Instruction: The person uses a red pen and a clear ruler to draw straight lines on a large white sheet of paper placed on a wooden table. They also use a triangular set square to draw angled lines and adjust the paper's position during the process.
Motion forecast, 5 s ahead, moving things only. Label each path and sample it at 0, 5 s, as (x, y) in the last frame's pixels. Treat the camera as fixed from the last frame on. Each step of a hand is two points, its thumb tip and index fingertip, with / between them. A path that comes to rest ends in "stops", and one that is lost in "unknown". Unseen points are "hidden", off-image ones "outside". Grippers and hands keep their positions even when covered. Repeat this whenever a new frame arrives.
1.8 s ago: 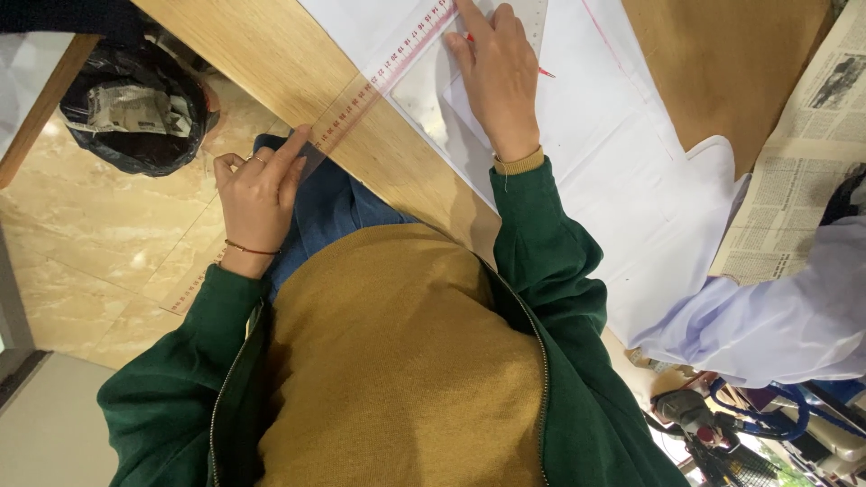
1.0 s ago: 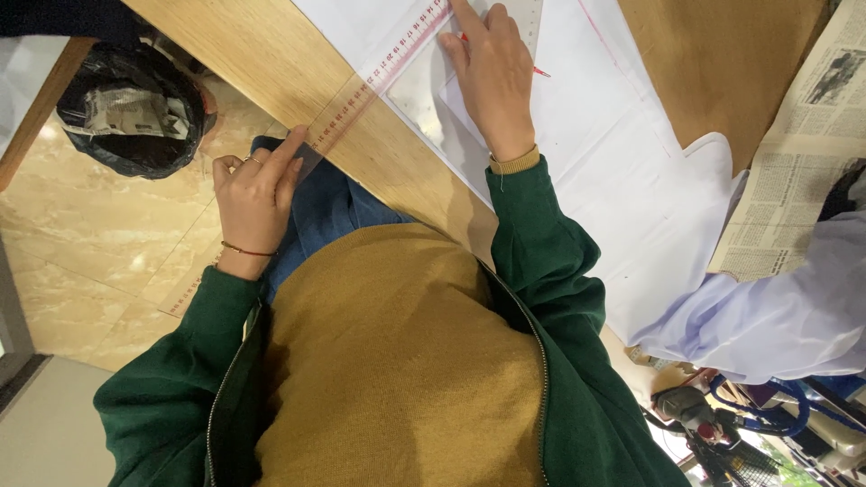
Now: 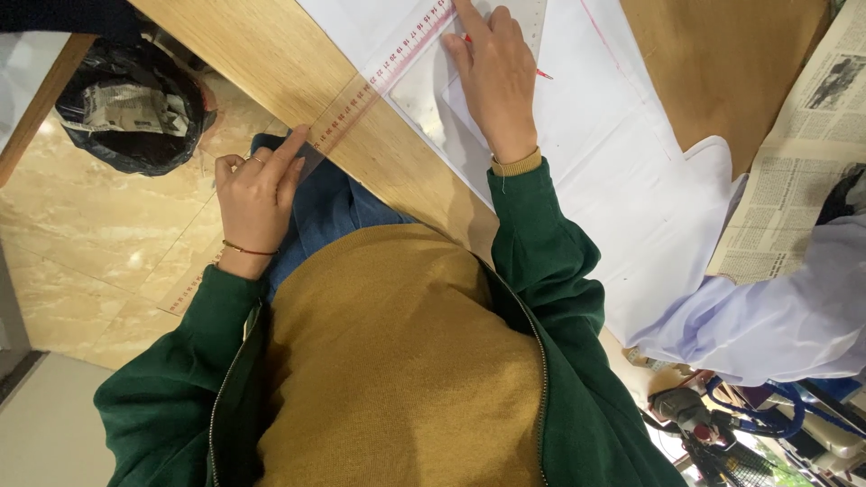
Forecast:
long clear ruler with red markings: (371, 85) (420, 17)
clear triangular set square: (468, 78) (486, 73)
red pen: (509, 58) (520, 149)
left hand: (297, 155)/(303, 127) (409, 53)/outside
right hand: (452, 32)/outside (505, 139)/(489, 136)

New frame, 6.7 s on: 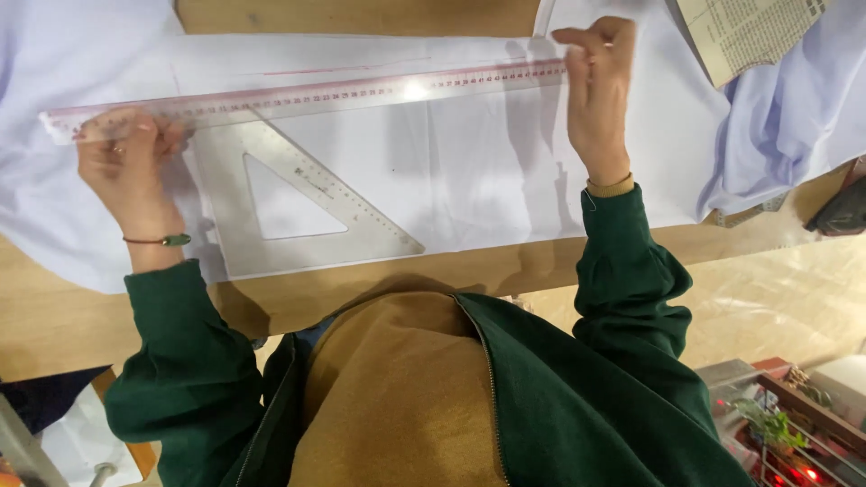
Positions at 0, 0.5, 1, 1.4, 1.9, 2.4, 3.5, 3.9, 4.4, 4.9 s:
long clear ruler with red markings: (332, 97) (343, 85) (346, 91) (342, 93) (323, 87) (288, 87) (313, 86) (321, 89) (330, 89) (386, 175)
clear triangular set square: (288, 210) (288, 210) (272, 252) (280, 264) stops
red pen: hidden hidden (359, 207) (559, 97) (559, 40) (547, 43) (289, 36) hidden hidden hidden
left hand: (147, 112)/(139, 122) (145, 105)/(135, 105) (155, 111)/(145, 108) (153, 121)/(148, 130) (145, 109)/(139, 116) (141, 107)/(134, 114) (147, 98)/(141, 108) (147, 93)/(143, 108) (149, 96)/(147, 111) (182, 191)/(163, 175)
right hand: (578, 47)/(555, 33) (504, 120)/(478, 119) (323, 242)/(322, 220) (583, 87)/(560, 95) (569, 22)/(564, 45) (545, 28)/(552, 49) (273, 36)/(298, 57) (165, 44)/(168, 33) (219, 58)/(232, 64) (556, 285)/(543, 267)

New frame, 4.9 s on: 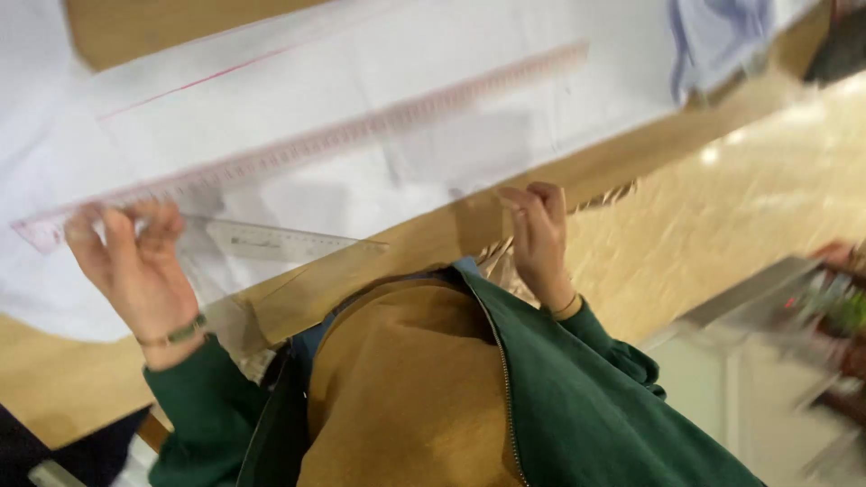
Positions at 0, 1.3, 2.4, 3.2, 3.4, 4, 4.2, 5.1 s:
long clear ruler with red markings: (318, 146) (686, 135) (668, 46) (773, 81) stops
clear triangular set square: (264, 271) (264, 271) (353, 197) (478, 112) (466, 116) (471, 124) (473, 123) (483, 125)
red pen: hidden (622, 182) (661, 117) (619, 157) stops
left hand: (119, 213)/(101, 205) (489, 167)/(463, 124) (420, 212)/(385, 181) (472, 136)/(453, 98) (449, 158)/(422, 127) (448, 164)/(419, 150) (448, 165)/(424, 149) (449, 160)/(432, 142)
right hand: (522, 204)/(505, 190) (595, 169)/(609, 151) (634, 101)/(651, 80) (583, 145)/(590, 129) (595, 139)/(601, 125) (591, 138)/(598, 126) (593, 137)/(600, 125) (601, 135)/(601, 128)

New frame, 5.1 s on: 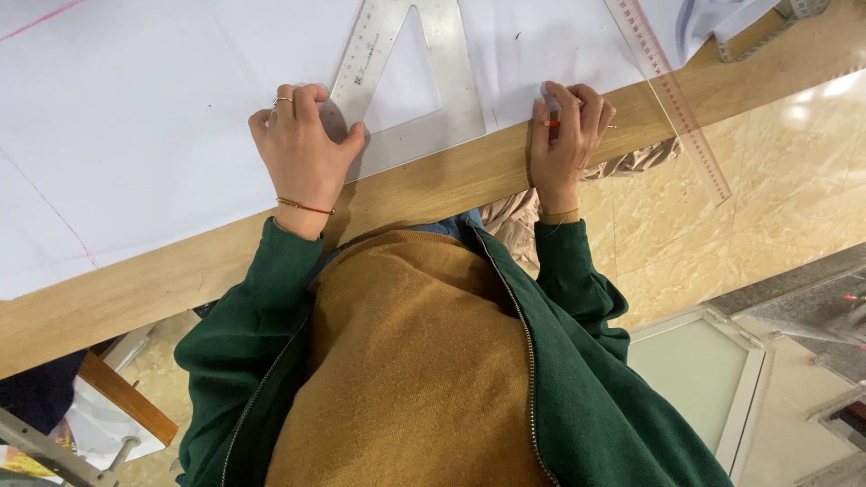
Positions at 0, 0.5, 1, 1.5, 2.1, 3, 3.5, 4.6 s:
red pen: (571, 124) (567, 128) (531, 140) stops
right hand: (542, 100)/(545, 89) (529, 105)/(536, 94) (476, 131)/(484, 124) (474, 137)/(489, 121) (479, 134)/(489, 122) stops

